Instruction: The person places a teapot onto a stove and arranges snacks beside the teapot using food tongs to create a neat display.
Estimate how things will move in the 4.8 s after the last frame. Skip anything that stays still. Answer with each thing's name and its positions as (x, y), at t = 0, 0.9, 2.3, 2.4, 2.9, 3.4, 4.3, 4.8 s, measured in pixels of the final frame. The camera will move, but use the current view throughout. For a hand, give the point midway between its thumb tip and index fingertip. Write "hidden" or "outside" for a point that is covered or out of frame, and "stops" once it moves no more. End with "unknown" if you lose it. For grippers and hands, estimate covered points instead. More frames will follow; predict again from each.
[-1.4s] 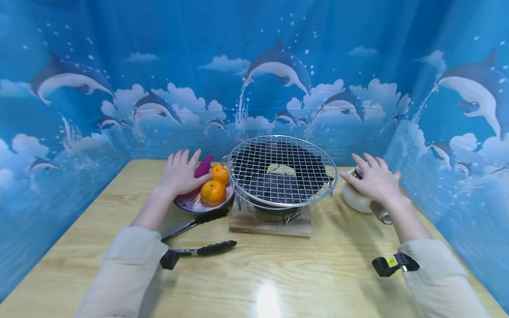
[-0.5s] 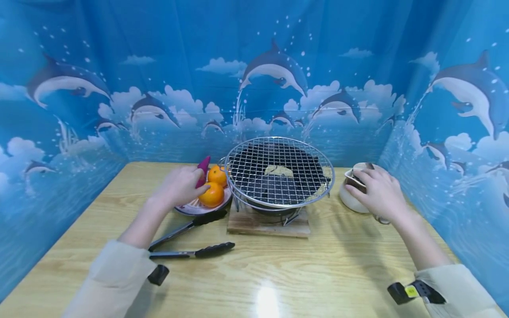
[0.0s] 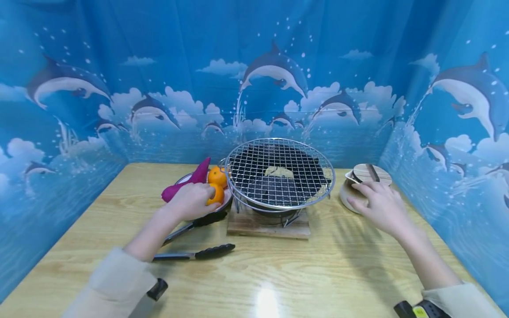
left hand: (213, 204) (233, 226) (239, 227) stops
right hand: (351, 192) (371, 200) (376, 209) (375, 209) (379, 213) (378, 212) (378, 207) (381, 207)

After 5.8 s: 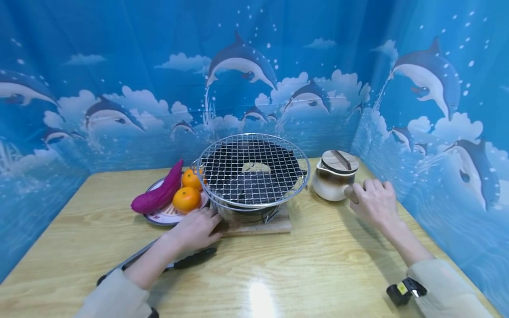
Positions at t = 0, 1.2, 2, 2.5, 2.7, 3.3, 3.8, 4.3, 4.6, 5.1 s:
ceramic teapot with wooden lid: (334, 176) (337, 163) (336, 152) (337, 147) (338, 145) (337, 139) (333, 132) (332, 127) (329, 126) (324, 123)
right hand: (359, 193) (365, 181) (368, 172) (369, 166) (369, 165) (369, 159) (365, 152) (365, 148) (363, 148) (358, 146)

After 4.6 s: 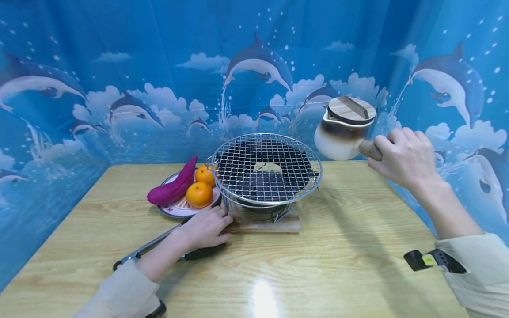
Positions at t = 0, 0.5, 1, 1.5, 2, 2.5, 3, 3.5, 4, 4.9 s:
ceramic teapot with wooden lid: (344, 129) (338, 126) (328, 125) (320, 126) (312, 127) (306, 128) (301, 130) (300, 132) (298, 133) (295, 134)
right hand: (377, 152) (372, 150) (362, 148) (355, 147) (347, 147) (341, 147) (337, 148) (336, 148) (333, 149) (330, 149)

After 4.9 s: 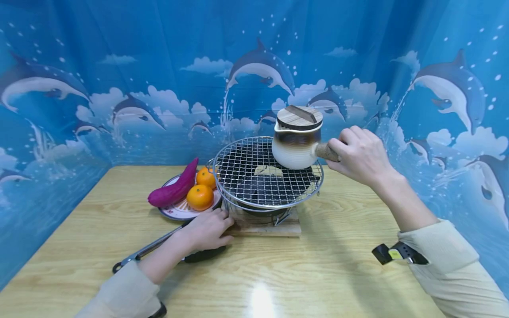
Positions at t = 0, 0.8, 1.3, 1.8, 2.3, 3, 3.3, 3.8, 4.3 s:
right hand: (331, 153) (329, 153) (326, 153) (335, 151) (361, 150) (363, 174) (354, 187) (332, 210) (307, 223)

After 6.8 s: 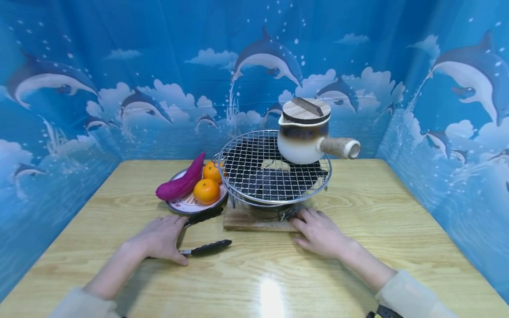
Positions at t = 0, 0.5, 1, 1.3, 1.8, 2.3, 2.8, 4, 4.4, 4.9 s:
metal tongs with black tips: (185, 239) (185, 239) (184, 235) (182, 233) (177, 229) (174, 225) (174, 217) (168, 206) (170, 203) (172, 201)
left hand: (189, 238) (190, 236) (188, 234) (185, 231) (179, 228) (177, 224) (175, 219) (169, 208) (169, 204) (170, 202)

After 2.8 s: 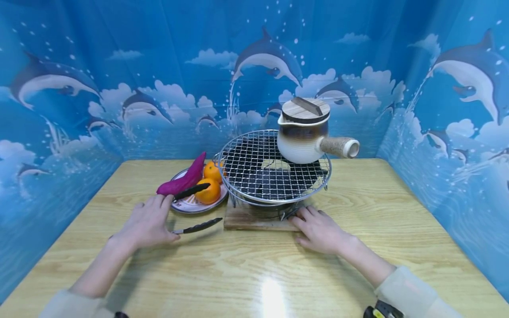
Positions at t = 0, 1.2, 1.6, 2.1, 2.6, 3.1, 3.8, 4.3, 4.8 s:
metal tongs with black tips: (173, 216) (168, 206) (170, 203) (172, 200) (173, 199) stops
left hand: (176, 218) (170, 207) (170, 203) (171, 201) (171, 201) (171, 199) (173, 202) stops

